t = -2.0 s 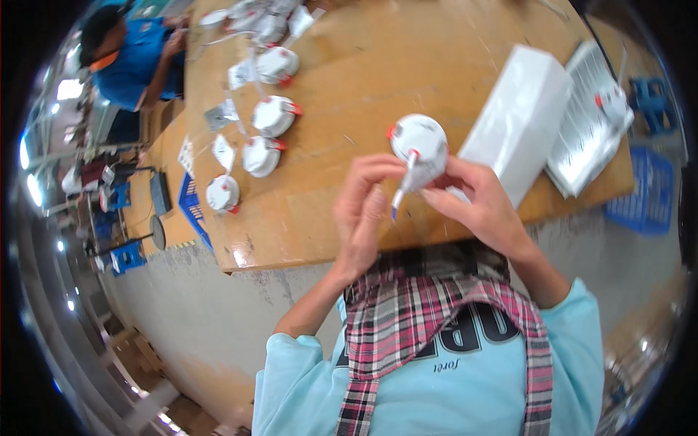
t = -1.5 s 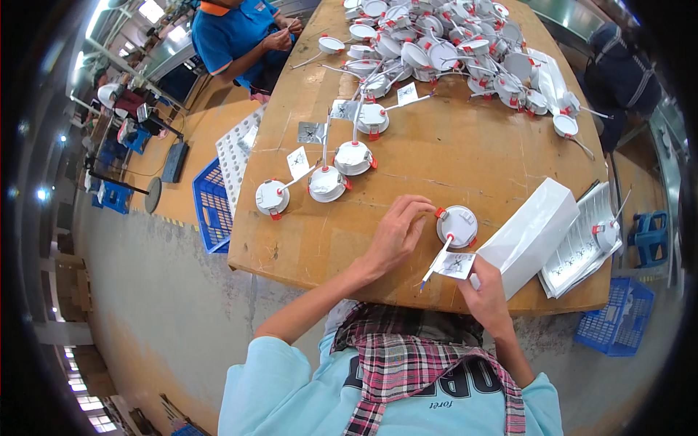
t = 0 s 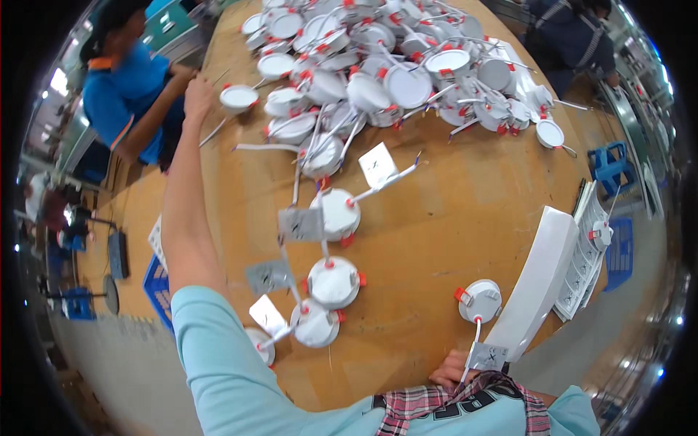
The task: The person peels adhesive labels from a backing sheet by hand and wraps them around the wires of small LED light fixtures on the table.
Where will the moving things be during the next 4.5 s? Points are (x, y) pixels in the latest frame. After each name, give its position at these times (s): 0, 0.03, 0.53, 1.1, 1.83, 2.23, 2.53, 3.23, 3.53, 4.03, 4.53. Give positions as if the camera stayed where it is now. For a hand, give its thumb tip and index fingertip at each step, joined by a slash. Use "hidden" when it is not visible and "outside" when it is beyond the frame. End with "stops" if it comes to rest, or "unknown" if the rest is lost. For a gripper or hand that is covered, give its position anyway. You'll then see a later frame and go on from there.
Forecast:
white round LED fixture with red clips and labeled wire: (480, 301) (480, 301) (480, 301) (480, 301) (480, 301) (484, 300) (464, 305) (440, 333) (450, 342) (445, 341) (444, 343)
thin metal hand tool: hidden hidden hidden (353, 310) (393, 360) (417, 390) (427, 384) (515, 367) (508, 362) (504, 367) (503, 366)
left hand: (218, 81)/(214, 82) (212, 83)/(209, 83) (205, 94)/(204, 93) (353, 274)/(367, 250) (370, 306)/(375, 292) (457, 294)/(505, 290) (442, 320)/(483, 301) (443, 351)/(462, 333) (467, 368)/(464, 346) (465, 362)/(460, 346) (465, 362)/(462, 345)
right hand: (493, 365)/(486, 371) (496, 381)/(491, 384) (432, 376)/(437, 376) (431, 370)/(434, 367) (403, 344)/(401, 331) (436, 391)/(433, 387) (448, 392)/(448, 388) (523, 372)/(515, 372) (517, 364)/(509, 363) stops

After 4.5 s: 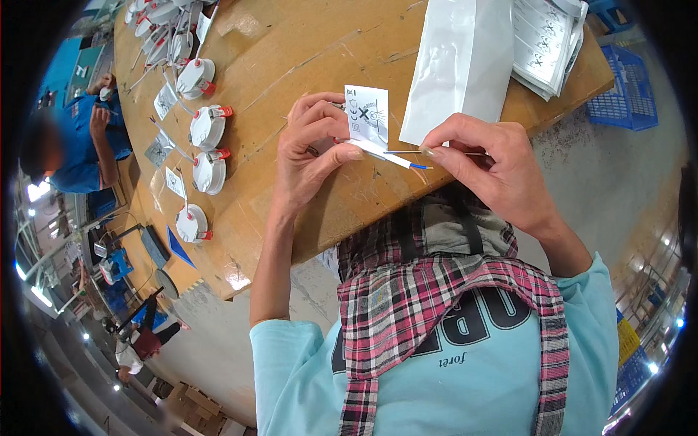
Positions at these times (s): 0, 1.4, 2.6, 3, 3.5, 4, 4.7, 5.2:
white round LED fixture with red clips and labeled wire: (326, 140) (354, 139) (376, 135) (337, 137) (339, 119) (340, 118) (337, 108) (340, 115)
thin metal hand tool: (419, 152) (449, 133) (467, 152) (461, 148) (455, 151) (465, 145) (423, 191) (405, 207)
left hand: (367, 160)/(358, 138) (397, 167)/(396, 134) (415, 133)/(415, 122) (415, 128)/(417, 119) (417, 132)/(420, 119) (408, 133)/(406, 124) (373, 122)/(376, 115) (366, 113)/(371, 106)
right hand: (436, 152)/(434, 146) (465, 135)/(463, 132) (486, 156)/(490, 148) (486, 151)/(485, 143) (475, 152)/(473, 148) (480, 146)/(479, 139) (437, 179)/(438, 176) (423, 194)/(426, 189)

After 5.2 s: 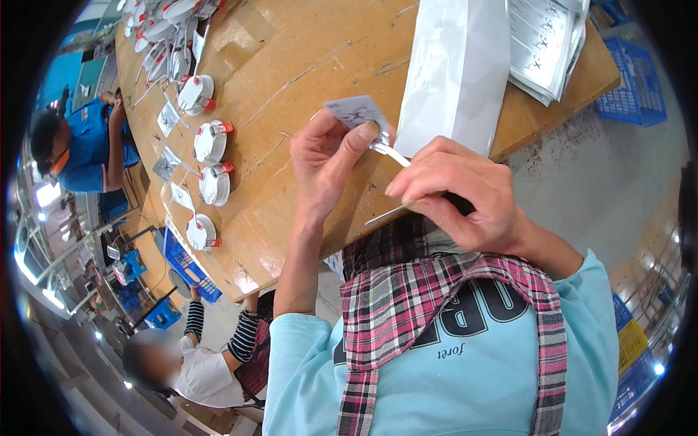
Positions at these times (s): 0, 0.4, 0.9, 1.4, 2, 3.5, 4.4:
white round LED fixture with red clips and labeled wire: (336, 126) (300, 152) (323, 197) (353, 227) (340, 236) (380, 222) (371, 242)
thin metal hand tool: (395, 210) (373, 266) (357, 218) (342, 172) (350, 177) hidden (390, 157)
left hand: (360, 124)/(365, 115) (335, 189)/(321, 167) (289, 188)/(297, 170) (313, 188)/(329, 146) (311, 194)/(335, 144) (365, 177)/(379, 163) (363, 190)/(385, 177)
right hand: (412, 198)/(413, 194) (383, 257)/(382, 254) (380, 224)/(375, 219) (360, 174)/(361, 166) (364, 177)/(369, 175) (373, 169)/(372, 159) (387, 170)/(380, 156)

